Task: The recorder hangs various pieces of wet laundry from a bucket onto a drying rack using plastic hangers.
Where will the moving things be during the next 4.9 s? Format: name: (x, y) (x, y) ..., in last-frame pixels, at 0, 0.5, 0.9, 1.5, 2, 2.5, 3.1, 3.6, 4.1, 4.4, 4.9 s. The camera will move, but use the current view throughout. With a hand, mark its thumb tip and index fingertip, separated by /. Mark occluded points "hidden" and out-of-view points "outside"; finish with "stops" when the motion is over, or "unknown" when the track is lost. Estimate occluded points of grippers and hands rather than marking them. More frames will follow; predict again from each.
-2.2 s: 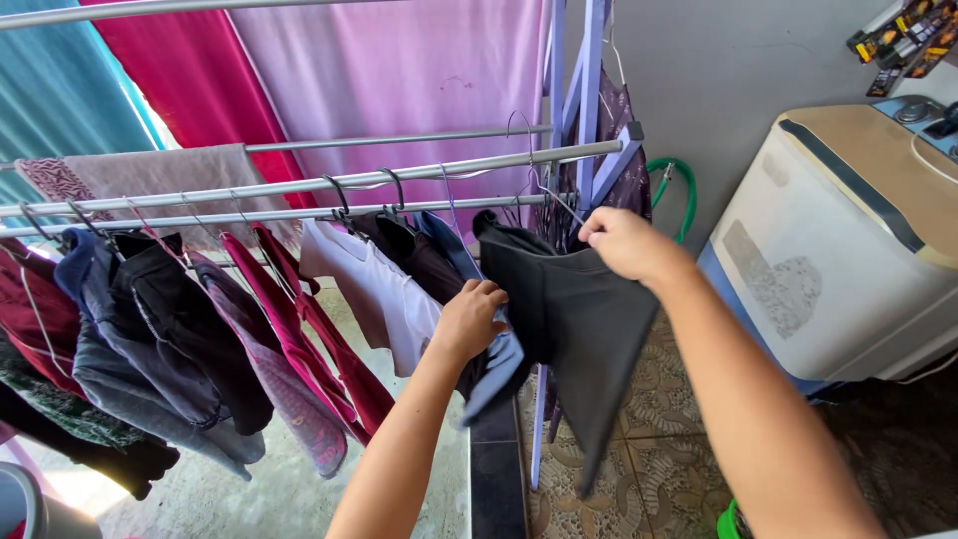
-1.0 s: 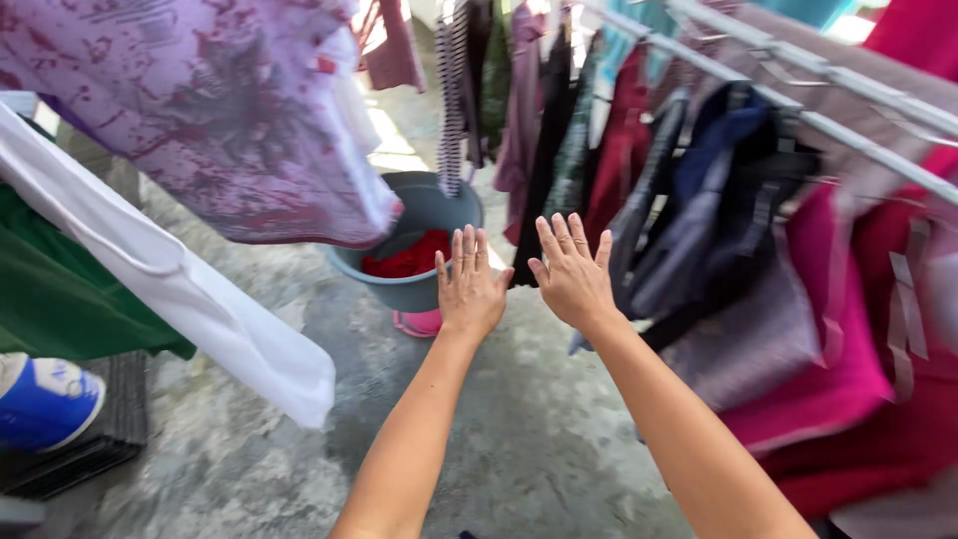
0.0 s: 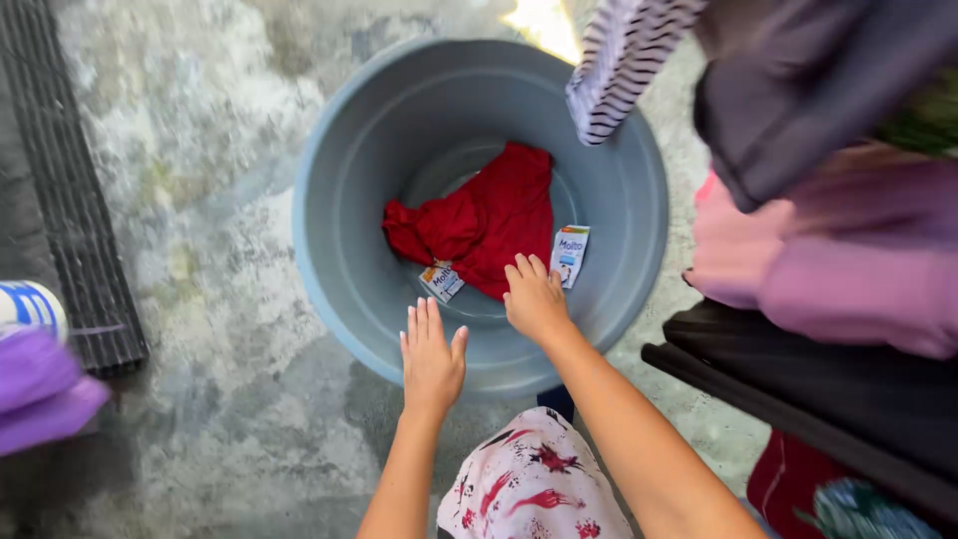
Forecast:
red T-shirt with white print: (479, 222) (502, 236) (472, 314) (600, 489) outside outside outside outside outside outside outside
left hand: (463, 330)/(429, 300) (464, 319)/(438, 302) (438, 310)/(467, 303) outside/(529, 487) outside outside unknown
right hand: (507, 297)/(510, 267) (506, 287)/(499, 281) (503, 401)/(469, 388) (724, 522)/(705, 436) outside outside unknown

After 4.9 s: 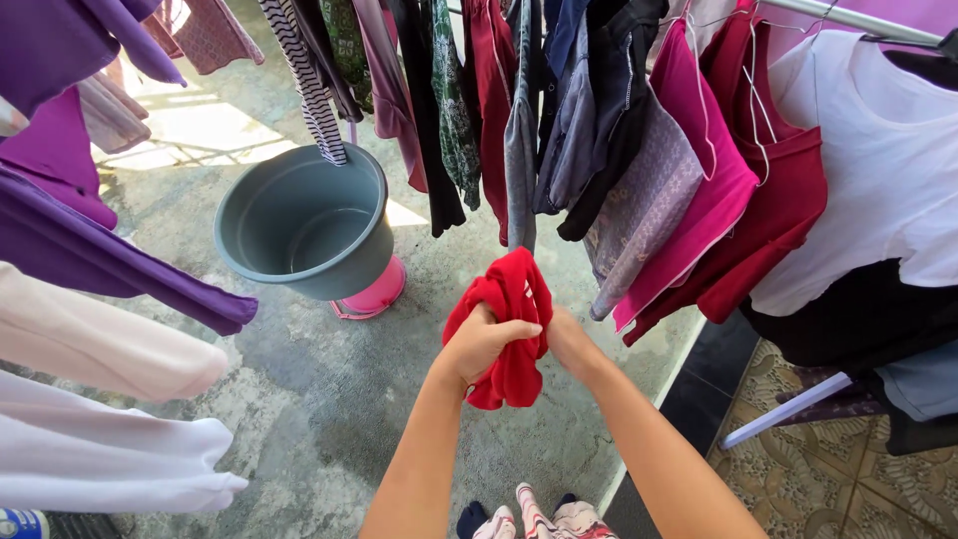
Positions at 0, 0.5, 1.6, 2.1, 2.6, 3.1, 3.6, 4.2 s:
red T-shirt with white print: (504, 326) (509, 317) (514, 322) (528, 298) (541, 319) (505, 338) (523, 300) (496, 322)
left hand: (528, 325)/(528, 294) (425, 343)/(419, 331) (443, 304)/(423, 304) (527, 339)/(520, 321) (483, 272)/(503, 276) (523, 263)/(530, 252) (439, 266)/(450, 274) (506, 273)/(502, 262)
right hand: (531, 304)/(515, 306) (603, 207)/(594, 171) (558, 252)/(544, 245) (501, 223)/(479, 216) (597, 258)/(597, 234) (543, 278)/(540, 264) (605, 215)/(609, 206) (544, 253)/(531, 247)

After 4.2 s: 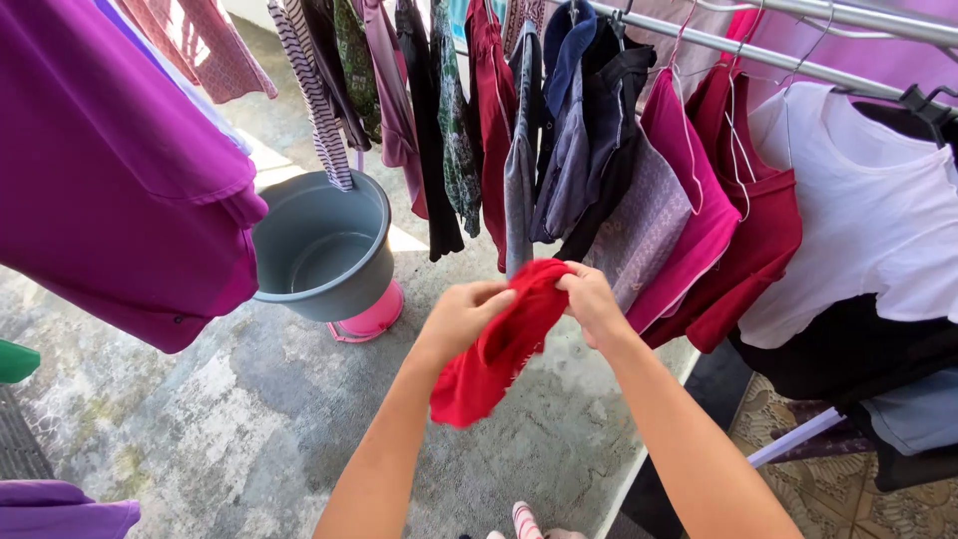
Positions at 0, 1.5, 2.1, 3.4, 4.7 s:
red T-shirt with white print: (498, 347) (532, 358) (552, 304) (512, 365) (549, 347)
left hand: (510, 299)/(506, 288) (499, 294)/(518, 294) (454, 344)/(464, 325) (536, 331)/(542, 323) (537, 366)/(538, 346)
right hand: (547, 282)/(535, 276) (559, 303)/(551, 292) (717, 201)/(718, 203) (538, 340)/(529, 328) (585, 294)/(578, 288)

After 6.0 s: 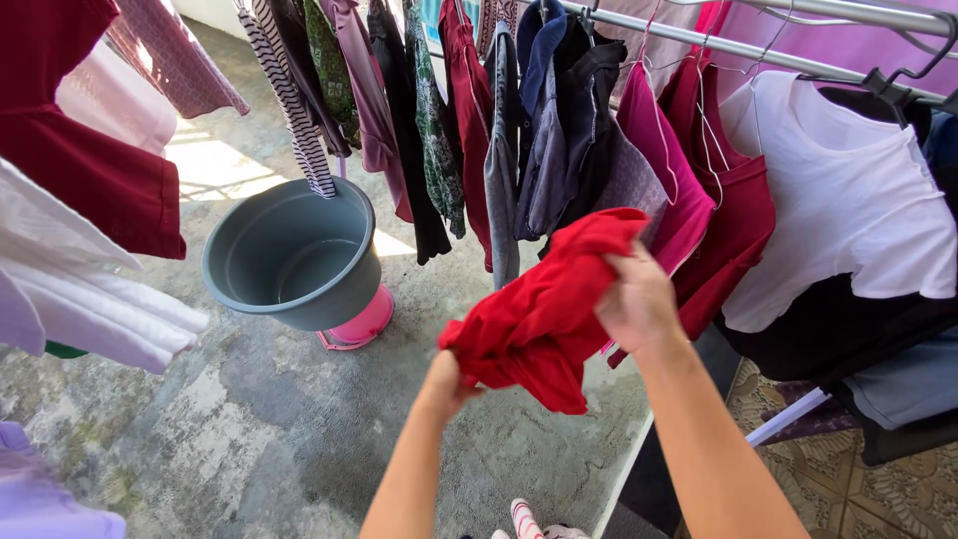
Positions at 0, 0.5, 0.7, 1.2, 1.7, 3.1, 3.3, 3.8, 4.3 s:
red T-shirt with white print: (542, 314) (522, 333) (547, 335) (511, 370) (522, 385) (518, 270) (508, 255) (588, 368) (782, 399)
left hand: (453, 341)/(463, 325) (465, 299)/(485, 292) (406, 299)/(415, 291) (546, 311)/(551, 313) (484, 289)/(501, 283) (393, 275)/(367, 267) (355, 231)/(356, 223) (521, 289)/(525, 286) (862, 343)/(864, 345)
right hand: (612, 247)/(602, 228) (578, 305)/(574, 281) (659, 283)/(661, 267) (533, 317)/(523, 299) (571, 280)/(563, 298) (672, 255)/(668, 238) (762, 180)/(761, 169) (851, 301)/(846, 290) outside

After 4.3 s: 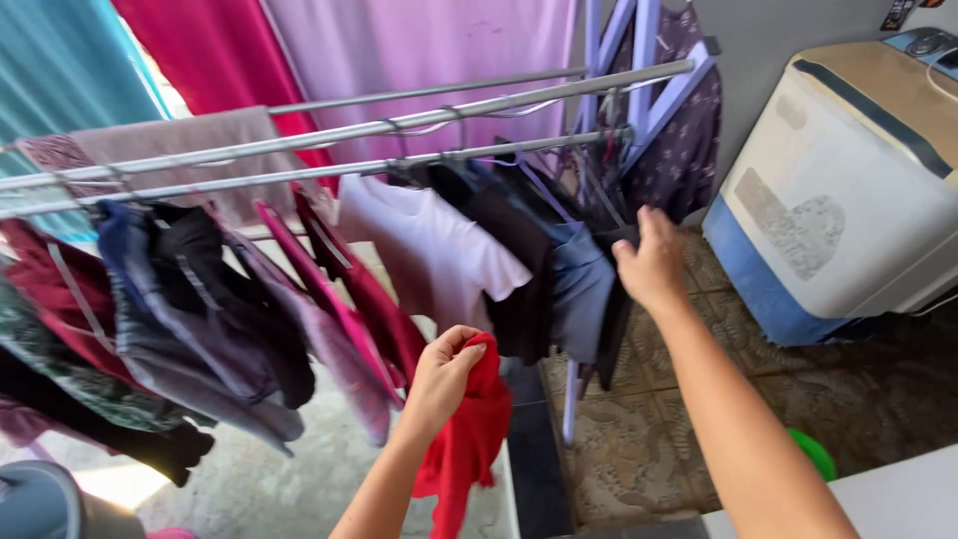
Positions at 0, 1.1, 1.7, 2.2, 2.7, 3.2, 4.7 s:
red T-shirt with white print: (464, 427) (581, 339) (561, 370) (580, 357) (569, 357) (568, 348) (561, 349)
left hand: (483, 346)/(488, 344) (581, 269)/(564, 284) (549, 285)/(532, 307) (558, 281)/(544, 304) (551, 279)/(541, 303) (534, 285)/(530, 306) (532, 286)/(525, 308)
right hand: (618, 241)/(634, 210) (629, 220)/(627, 219) (626, 224)/(624, 226) (623, 229)/(613, 220) (581, 202)/(583, 191) (580, 184)/(573, 170) (584, 182)/(592, 175)

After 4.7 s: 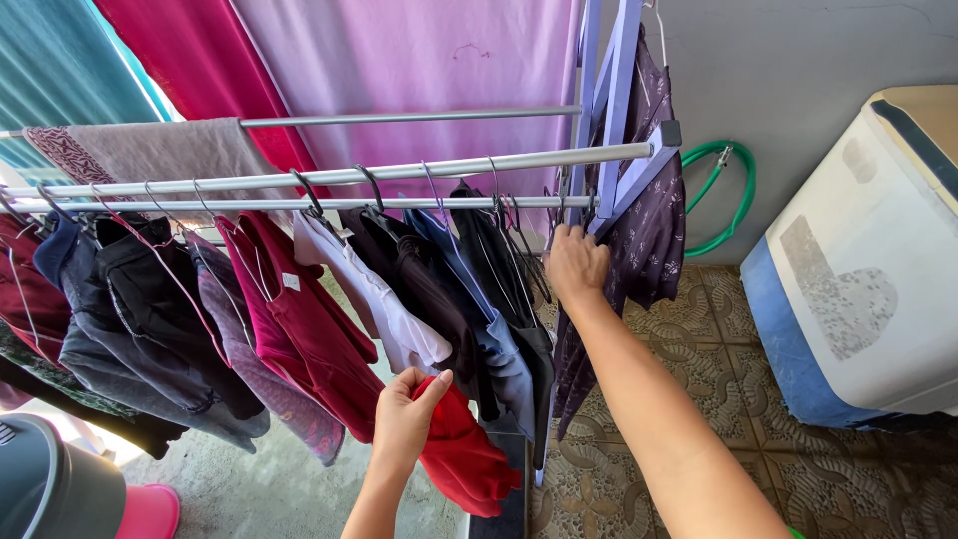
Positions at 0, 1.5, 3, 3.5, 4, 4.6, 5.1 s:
red T-shirt with white print: (461, 454) (450, 461) (416, 474) (462, 479) (457, 482) outside outside
thin white wire hanger: hidden (547, 295) (580, 377) (615, 471) (653, 506) (282, 407) outside
left hand: (446, 373)/(436, 396) (439, 373)/(434, 389) (426, 381)/(424, 394) (487, 382)/(488, 387) (437, 407)/(449, 358) (221, 392)/(221, 381) outside
right hand: (555, 244)/(566, 237) (553, 278)/(548, 273) (569, 347)/(558, 336) (622, 466)/(615, 444) (674, 482)/(659, 465) (310, 466)/(310, 462) outside

